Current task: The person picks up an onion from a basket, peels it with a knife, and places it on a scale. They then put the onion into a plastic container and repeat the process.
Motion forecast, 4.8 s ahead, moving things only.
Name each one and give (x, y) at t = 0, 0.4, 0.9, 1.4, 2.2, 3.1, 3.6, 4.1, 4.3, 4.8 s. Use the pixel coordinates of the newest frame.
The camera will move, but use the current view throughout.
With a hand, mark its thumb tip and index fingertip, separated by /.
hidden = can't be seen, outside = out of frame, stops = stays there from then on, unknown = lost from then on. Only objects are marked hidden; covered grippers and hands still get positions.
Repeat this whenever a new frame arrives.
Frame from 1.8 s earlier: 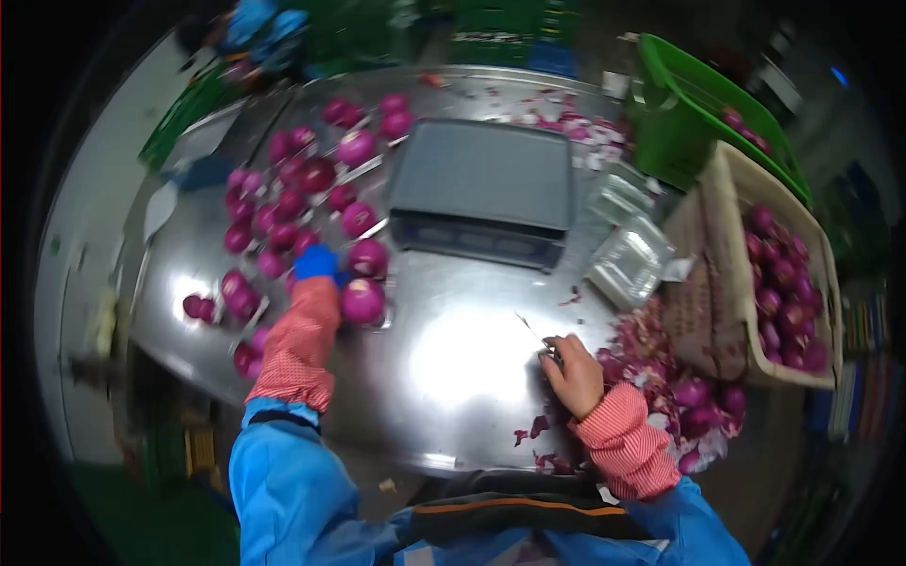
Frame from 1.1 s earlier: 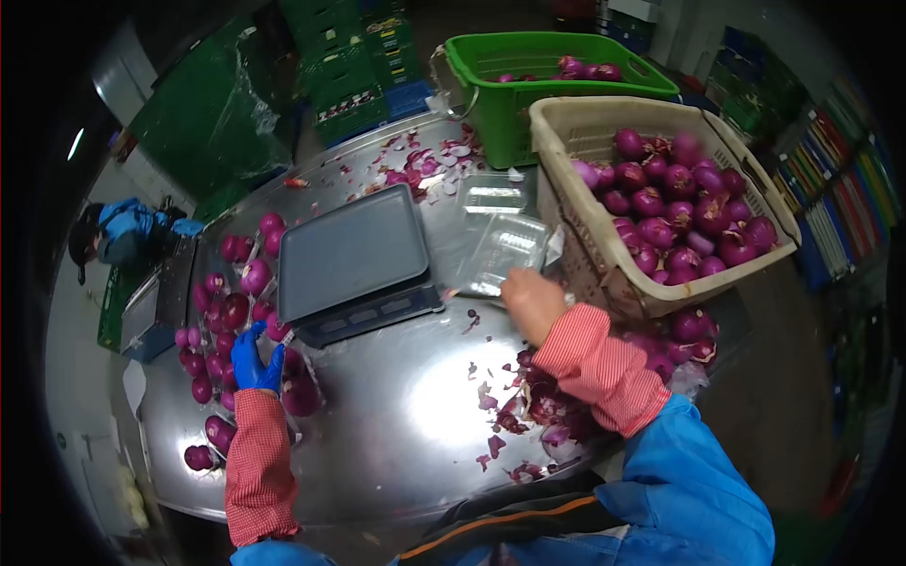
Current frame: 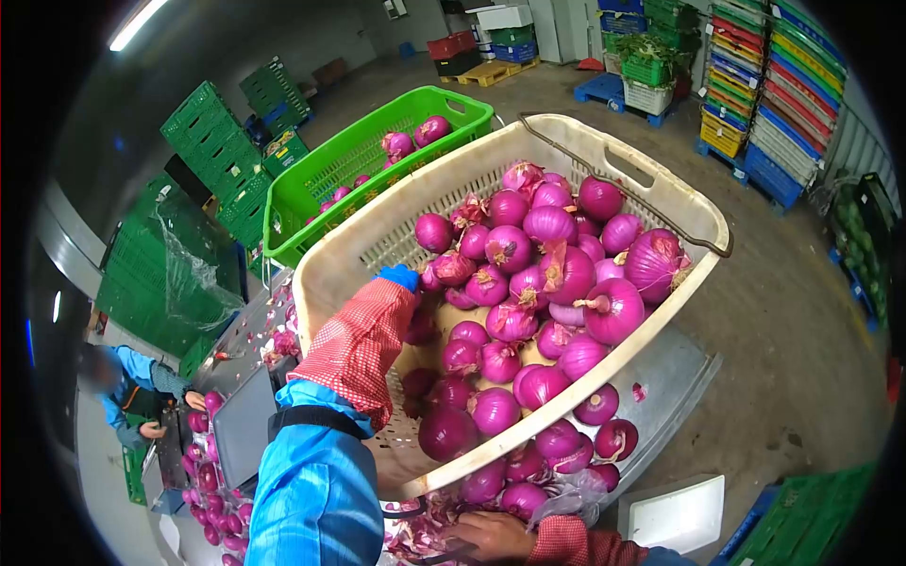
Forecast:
curved paring knife: (442, 555) (402, 557) (342, 555) (357, 563) (359, 536) (383, 556) (392, 561) (414, 555) (438, 550) (474, 541)
pale purple onion: (384, 283) (375, 268) (310, 541) outside outside outside (354, 563) (363, 555) stops
left hand: (415, 299)/(414, 286) (370, 256)/(376, 229) (299, 560)/(314, 513) outside/(333, 542) outside/(308, 542) outside/(347, 544) outside/(341, 534) (313, 460)/(298, 427) (441, 362)/(443, 317) (472, 358)/(469, 324)
right hand: (461, 549)/(454, 539) (450, 554)/(443, 535) (374, 559)/(356, 544) (390, 560)/(369, 541) outside/(358, 542) (409, 555)/(392, 540) (394, 562)/(398, 552) (432, 562)/(429, 551) (452, 550)/(447, 539) (485, 533)/(481, 525)

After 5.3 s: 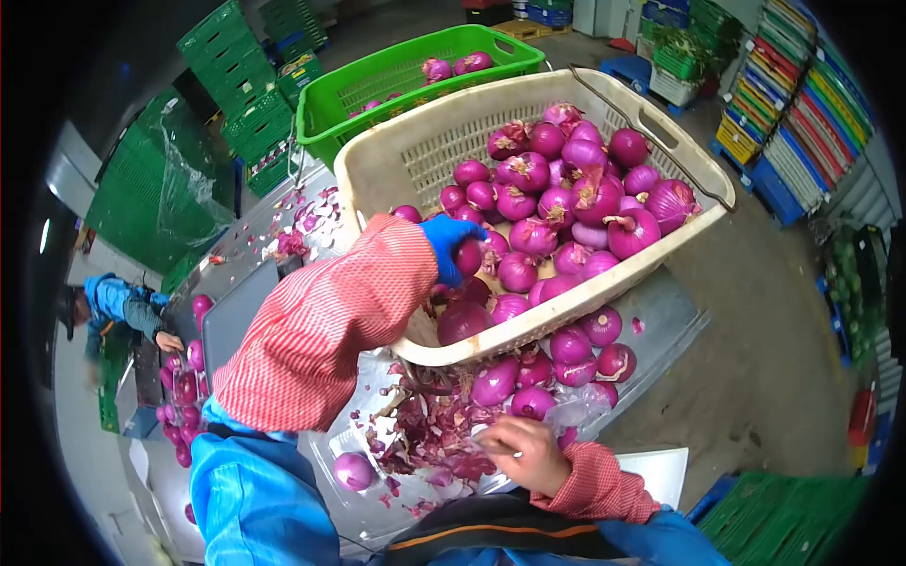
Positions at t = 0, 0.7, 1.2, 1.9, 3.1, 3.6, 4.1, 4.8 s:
curved paring knife: hidden hidden hidden hidden (386, 447) (413, 428) (411, 442) (450, 421)
dark red onion: (562, 290) (562, 290) (562, 290) (555, 237) (338, 473) (354, 455) (367, 461) (356, 484)
left hand: (455, 273)/(483, 236) (476, 264)/(493, 244) (523, 295)/(544, 265) (554, 269)/(551, 219) (374, 489)/(344, 423) (379, 471)/(362, 404) (376, 463)/(383, 417) (360, 490)/(387, 441)
right hand: (487, 448)/(483, 437) (519, 418)/(513, 407) (522, 404)/(515, 396) (540, 416)/(540, 403) (370, 484)/(372, 447) (412, 456)/(422, 436) (408, 468)/(407, 437) (469, 434)/(466, 418)

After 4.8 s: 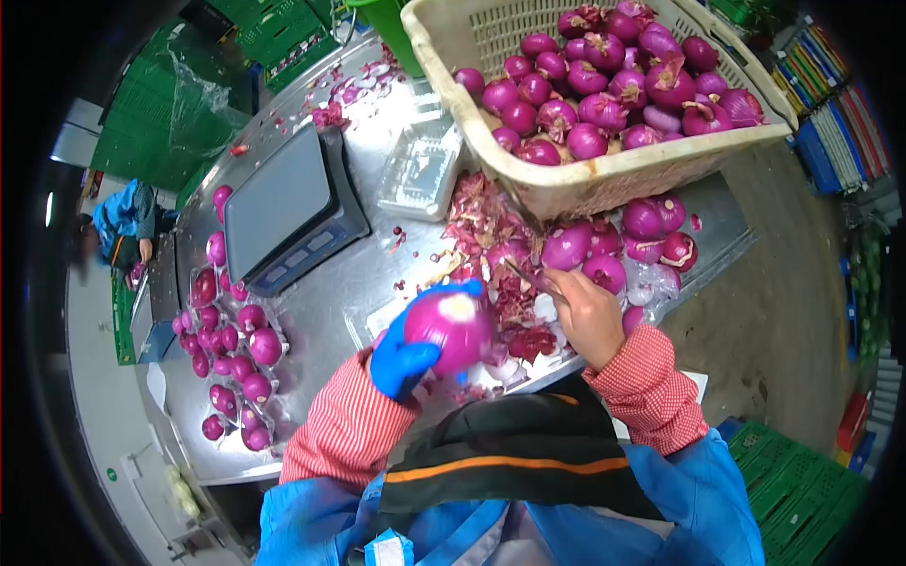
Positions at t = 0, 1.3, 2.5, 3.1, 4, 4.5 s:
curved paring knife: (528, 277) (364, 285) (353, 276) (371, 310) (333, 338) (334, 392)
pale purple onion: hidden (377, 372) (280, 423) stops
dark red onion: (449, 331) (370, 330) (287, 402) stops
clear plastic tray: hidden (372, 354) (285, 412) stops
clear plastic tray: hidden (398, 180) (373, 228) (382, 259) (362, 282) (398, 291)
clear plastic tray: hidden hidden (372, 228) (378, 259) (348, 284) (350, 345)
clear plastic tray: hidden hidden (363, 228) (371, 258) (339, 286) (302, 299)
left hand: (435, 351)/(464, 293) (352, 373)/(350, 371) (246, 318)/(234, 304) (346, 281)/(379, 267) (322, 307)/(348, 288) (279, 317)/(308, 299)
right hand: (550, 294)/(547, 276) (376, 303)/(382, 302) (393, 263)/(389, 261) (391, 318)/(401, 307) (357, 337)/(361, 329) (353, 368)/(348, 359)

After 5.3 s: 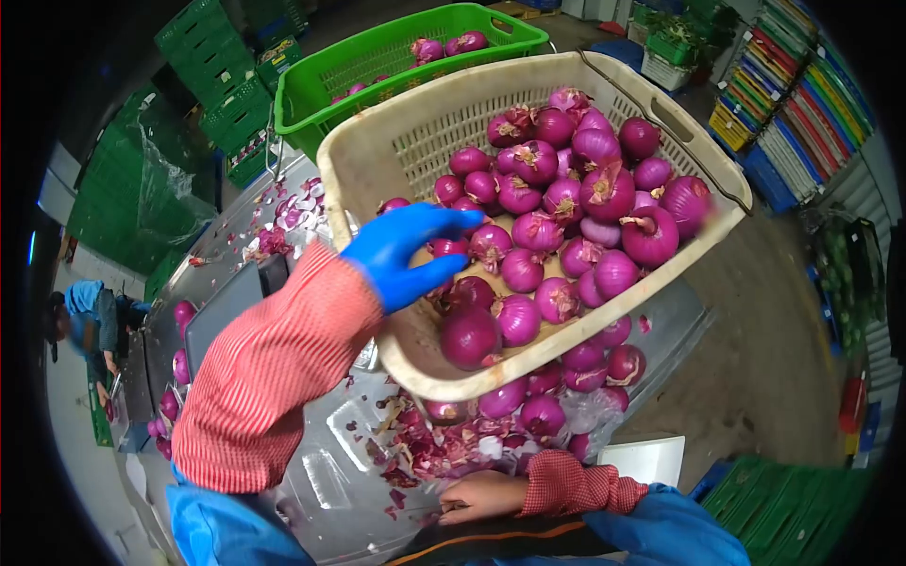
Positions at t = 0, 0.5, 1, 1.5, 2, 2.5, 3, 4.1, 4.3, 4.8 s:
curved paring knife: (436, 512) hidden hidden hidden hidden (451, 448) (389, 511) hidden hidden (414, 467)
large dark red onion: (469, 337) (490, 339) (500, 329) (515, 313) (538, 289) (395, 496) (382, 529) (396, 518) (386, 513) (376, 509)
left hand: (453, 263)/(474, 218) (496, 281)/(509, 267) (483, 301)/(497, 288) (474, 319)/(487, 311) (470, 294)/(480, 266) (357, 501)/(377, 440) (354, 536)/(371, 478) (395, 529)/(368, 467) (388, 527)/(357, 460) (397, 535)/(349, 459)
right hand: (443, 523)/(453, 510) (494, 476)/(490, 468) (493, 483)/(494, 473) (506, 483)/(510, 474) (521, 474)/(515, 458) (428, 497)/(427, 464) (430, 508)/(420, 497) (475, 470)/(468, 454) (472, 477)/(464, 454) (419, 487)/(412, 504)

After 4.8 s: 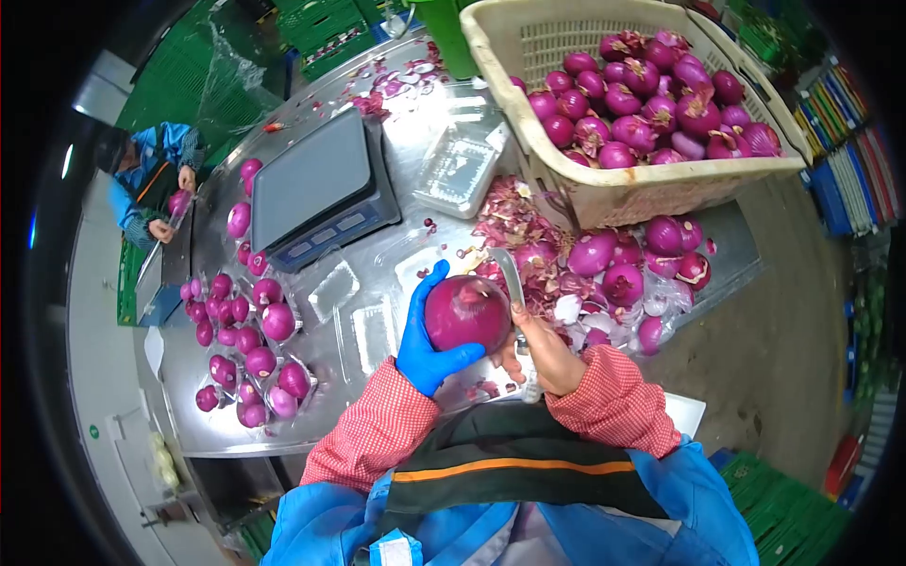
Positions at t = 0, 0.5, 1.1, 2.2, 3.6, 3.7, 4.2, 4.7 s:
curved paring knife: (511, 284) (466, 328) (518, 314) hidden (309, 317) (303, 325) hidden hidden
pale purple onion: (282, 400) (282, 400) (282, 400) (282, 400) (282, 400) (282, 400) (276, 392) (247, 353)
dark red onion: (294, 379) (294, 379) (294, 379) (294, 379) (294, 379) (294, 379) (293, 375) (262, 337)
large dark red onion: (467, 316) (454, 344) (465, 333) (364, 351) (223, 273) stops
clear plastic tray: (290, 389) (290, 389) (290, 389) (290, 389) (290, 389) (290, 389) (289, 383) (258, 343)
clear plastic tray: (372, 335) (372, 335) (372, 335) (380, 361) (231, 280) stops
clear tray of two large onions: (273, 308) (273, 308) (273, 308) (273, 308) (273, 308) (273, 308) (271, 311) (249, 282)
left hand: (481, 354)/(441, 268) (471, 381)/(440, 291) (483, 372)/(445, 287) (369, 379)/(345, 364) (234, 304)/(226, 308) (237, 332)/(219, 329) (299, 399)/(273, 378) (267, 360)/(242, 339)
right hand: (514, 305)/(494, 334) (513, 316)/(503, 294) (522, 327)/(526, 293) (370, 314)/(370, 286) (312, 332)/(318, 321) (300, 338)/(293, 315) (288, 341)/(259, 315) (257, 315)/(234, 284)

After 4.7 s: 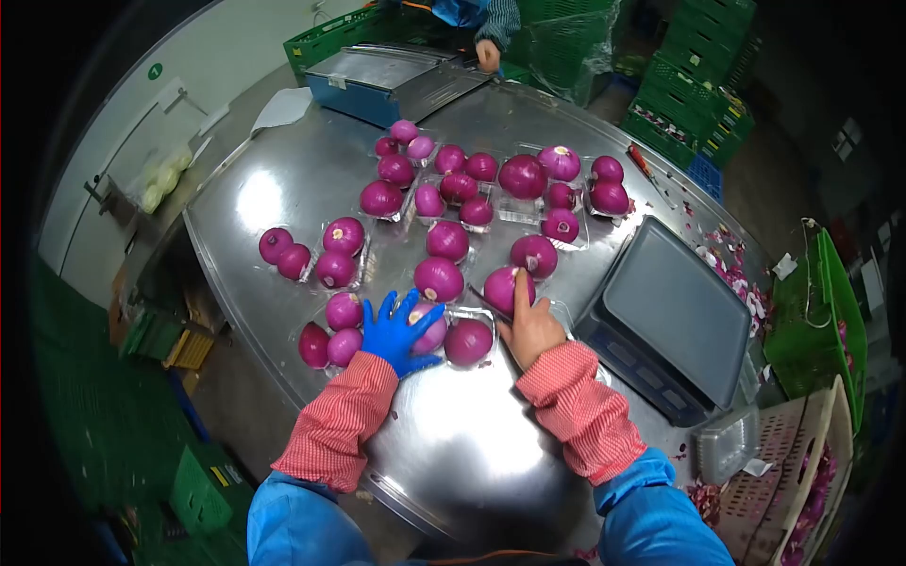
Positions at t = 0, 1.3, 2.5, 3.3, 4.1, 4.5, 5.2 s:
red onion with rough root: hidden (799, 550) (769, 518) outside outside outside outside
left hand: (438, 365)/(438, 307) (805, 478)/(824, 468) (768, 503)/(774, 495) outside outside/(745, 561) outside outside
right hand: (501, 328)/(527, 271) outside outside outside outside outside outside

